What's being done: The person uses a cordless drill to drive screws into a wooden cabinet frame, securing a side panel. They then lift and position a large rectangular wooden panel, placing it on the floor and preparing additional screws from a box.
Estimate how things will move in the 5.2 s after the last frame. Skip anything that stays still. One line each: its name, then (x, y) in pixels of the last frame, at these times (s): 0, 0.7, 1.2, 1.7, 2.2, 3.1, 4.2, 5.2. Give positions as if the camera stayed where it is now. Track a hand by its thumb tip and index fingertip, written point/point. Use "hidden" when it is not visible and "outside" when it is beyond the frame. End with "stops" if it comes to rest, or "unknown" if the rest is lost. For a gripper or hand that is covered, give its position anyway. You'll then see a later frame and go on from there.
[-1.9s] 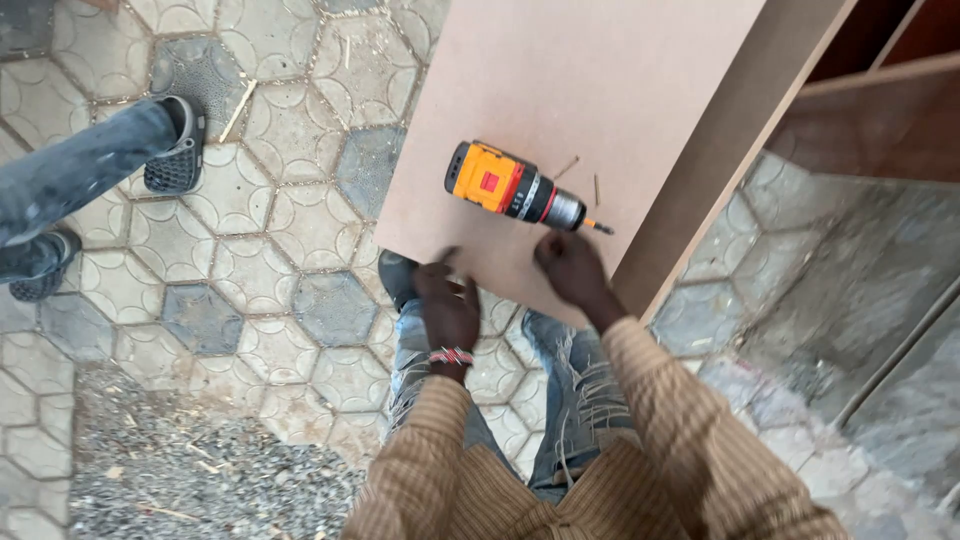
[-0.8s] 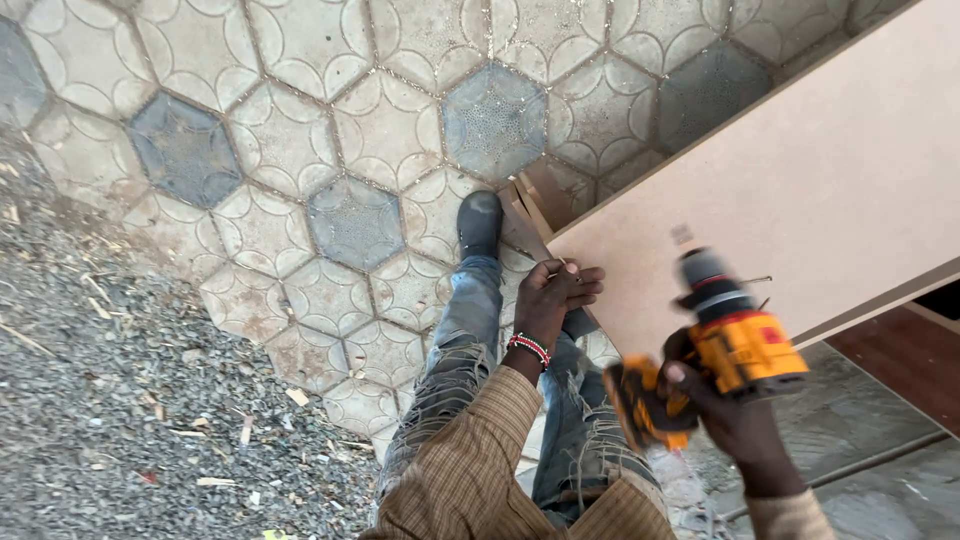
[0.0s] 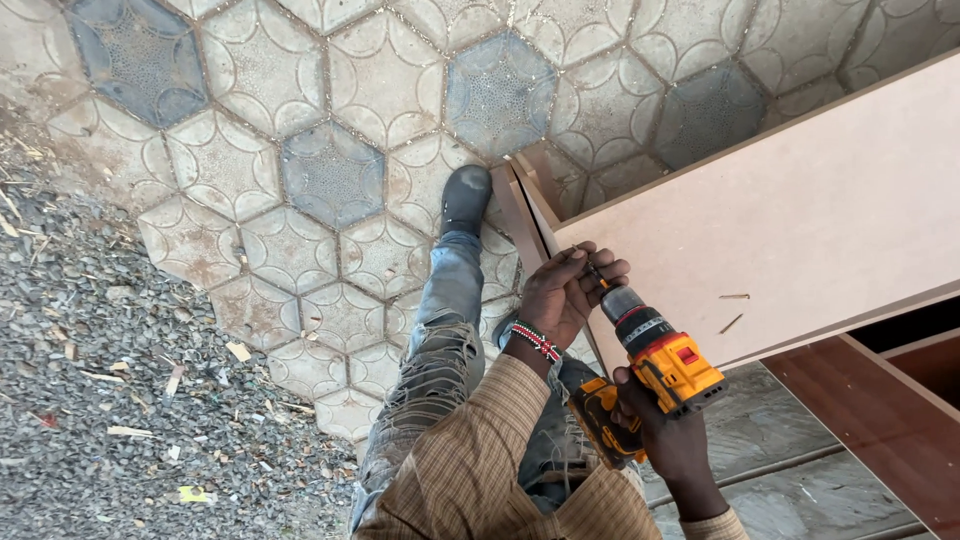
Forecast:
orange cordless drill: (657, 364) (626, 354) (636, 355) (639, 352) (647, 351) (634, 354) (615, 350) (760, 364)
left hand: (585, 256)/(594, 249) (585, 262)/(587, 255) (580, 267)/(594, 260) (582, 266)/(595, 259) (585, 264)/(599, 259) (590, 267)/(596, 264) (587, 263)/(593, 265) (599, 354)/(604, 356)
right hand: (617, 390)/(622, 384) (618, 389)/(624, 375) (623, 390)/(629, 374) (626, 391)/(631, 373) (628, 384)/(633, 363) (617, 388)/(624, 366) (607, 363)/(616, 361) (704, 334)/(725, 316)

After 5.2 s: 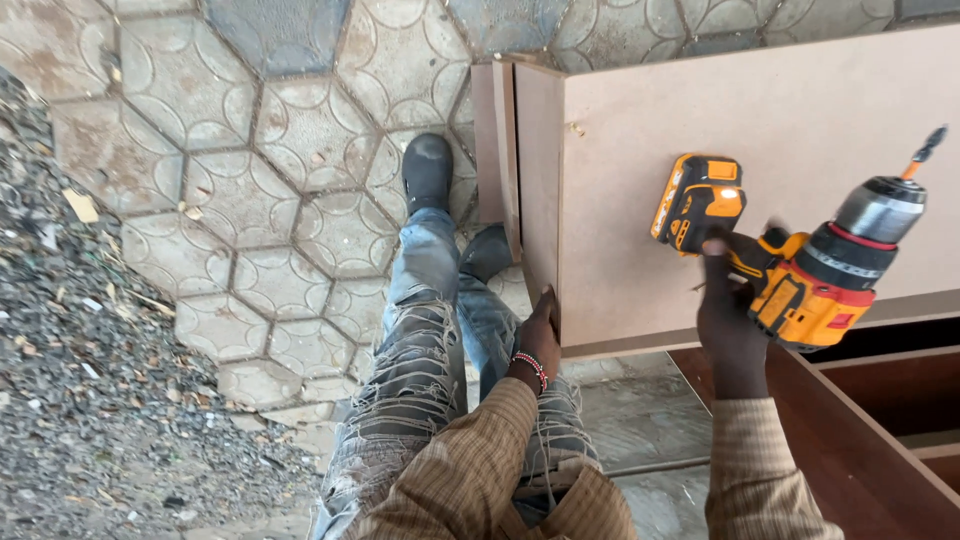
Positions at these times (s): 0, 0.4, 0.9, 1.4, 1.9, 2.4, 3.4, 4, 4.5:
orange cordless drill: (802, 270) (790, 231) stops
left hand: (553, 281)/(552, 294) (563, 316)/(577, 312) (569, 312)/(580, 306) (569, 312)/(578, 310) (567, 322)/(581, 310) stops
right hand: (712, 247)/(740, 232) (588, 76)/(600, 54) (591, 59)/(601, 77) (565, 78)/(591, 93) (570, 85)/(600, 93) (568, 86)/(598, 89) (555, 90)/(581, 72) (561, 84)/(582, 69) (555, 92)/(571, 75)

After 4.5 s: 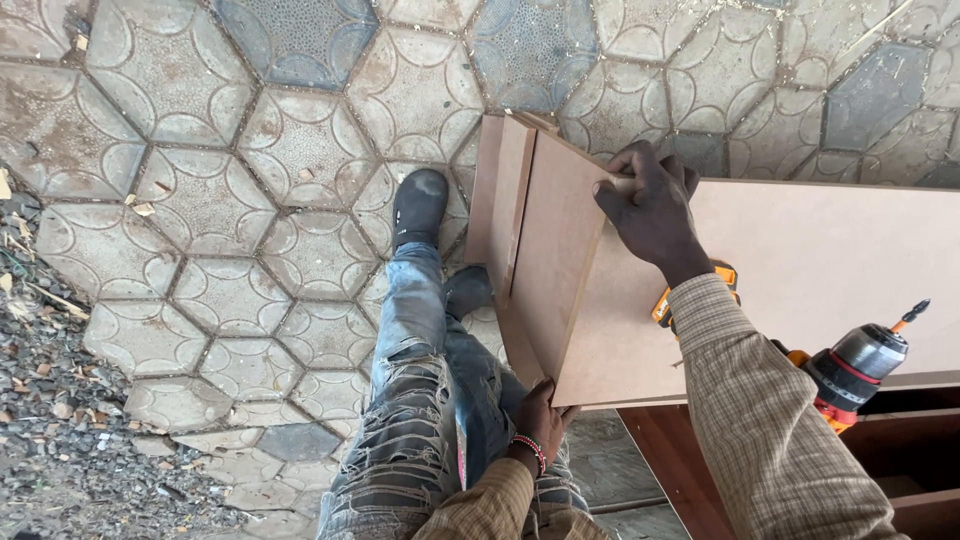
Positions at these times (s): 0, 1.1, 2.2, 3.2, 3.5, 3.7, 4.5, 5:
orange cordless drill: (837, 378) (837, 378) (805, 382) (698, 325) (688, 315) (692, 307) (692, 282) (690, 274)
brass wood screw: (620, 231) (620, 231) (620, 231) (612, 226) (612, 224) (612, 220) (614, 203) (610, 205)
left hand: (555, 382)/(562, 369) (555, 375)/(561, 371) (632, 228)/(599, 177) (623, 220)/(594, 175) (626, 218)/(595, 173) (627, 217)/(595, 169) (624, 208)/(600, 161) (629, 207)/(598, 160)
right hand: (600, 189)/(614, 176) (613, 185)/(620, 171) (757, 352)/(815, 335) (645, 354)/(659, 365) (661, 354)/(674, 358) (667, 352)/(677, 352) (671, 351)/(677, 334) (671, 342)/(670, 327)

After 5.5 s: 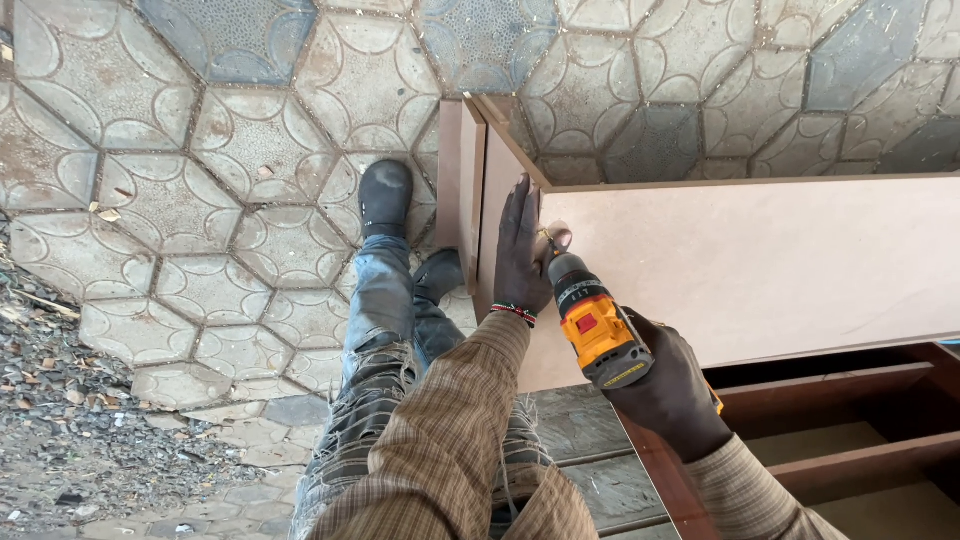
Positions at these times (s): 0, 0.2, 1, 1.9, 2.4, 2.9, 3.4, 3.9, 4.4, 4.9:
orange cordless drill: (597, 327) (597, 326) (593, 318) (597, 311) (586, 303) (591, 311) (601, 316) (596, 311) (592, 319) (590, 419)
brass wood screw: (661, 317) (661, 317) (661, 317) (661, 317) (661, 317) (661, 317) (661, 317) (661, 317) (661, 317) (620, 300)
left hand: (572, 233)/(538, 188) (572, 232)/(537, 187) (576, 234)/(538, 187) (572, 232)/(531, 186) (573, 233)/(531, 188) (583, 291)/(585, 271) (639, 303)/(632, 325) (627, 303)/(624, 326) (631, 327)/(627, 344) (605, 302)/(629, 295)
right hand: (596, 371)/(597, 343) (594, 369)/(595, 343) (595, 361)/(595, 339) (595, 351)/(599, 336) (587, 346)/(597, 338) (579, 344)/(600, 327) (593, 337)/(612, 324) (589, 324)/(608, 316) (585, 318)/(602, 308) (571, 450)/(575, 433)

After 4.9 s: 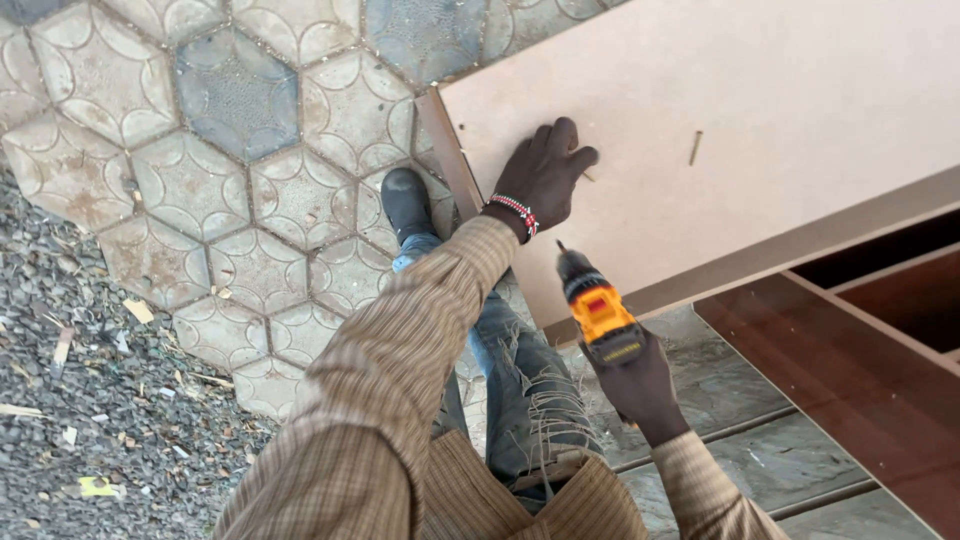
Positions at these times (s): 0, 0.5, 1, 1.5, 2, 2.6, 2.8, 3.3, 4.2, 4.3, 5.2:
orange cordless drill: (600, 312) (623, 348) (597, 339) (580, 308) (585, 294) (593, 291) (591, 295) (586, 322) (576, 312) (567, 317) (613, 322)
brass wood screw: (585, 174) (563, 266) (499, 250) (508, 231) (507, 224) (510, 224) (511, 223) (504, 222) (497, 215) (496, 216) (515, 222)
left hand: (570, 183)/(589, 164) (559, 251)/(554, 244) (506, 256)/(516, 249) (510, 227)/(519, 216) (508, 218)/(518, 212) (515, 219)/(522, 212) (515, 220)/(523, 213) (512, 214)/(527, 223) (509, 220)/(515, 220) (509, 222)/(514, 220) (525, 220)/(537, 217)
right hand: (586, 350)/(590, 334) (596, 372)/(599, 353) (571, 363)/(570, 357) (559, 341)/(566, 334) (568, 339)/(572, 327) (580, 347)/(579, 329) (581, 355)/(580, 334) (569, 343)/(565, 310) (561, 334)/(566, 331) (561, 342)/(563, 316) (630, 383)/(644, 378)

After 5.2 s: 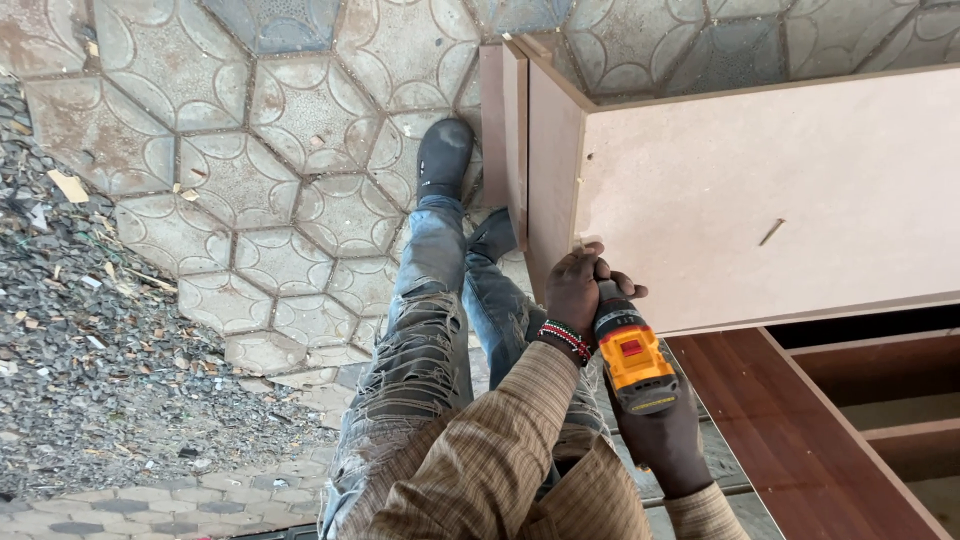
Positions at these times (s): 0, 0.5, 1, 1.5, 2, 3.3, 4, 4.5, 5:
orange cordless drill: (631, 353) (633, 356) (626, 359) (623, 349) (633, 355) (614, 328) (616, 322) (611, 321) (613, 329)
left hand: (595, 250)/(604, 246) (596, 254)/(602, 248) (593, 255)/(602, 251) (578, 261)/(600, 263) (695, 349)/(679, 313) (663, 308)/(647, 337) (663, 296)/(652, 328) (655, 295)/(647, 324) (647, 308)/(641, 335)
right hand: (634, 412)/(647, 411) (638, 411)/(651, 407) (624, 394)/(638, 386) (607, 375)/(619, 361) (602, 383)/(617, 368) (597, 359)/(610, 355) (594, 347)/(610, 350) (593, 341)/(611, 348) (597, 337)/(606, 334)

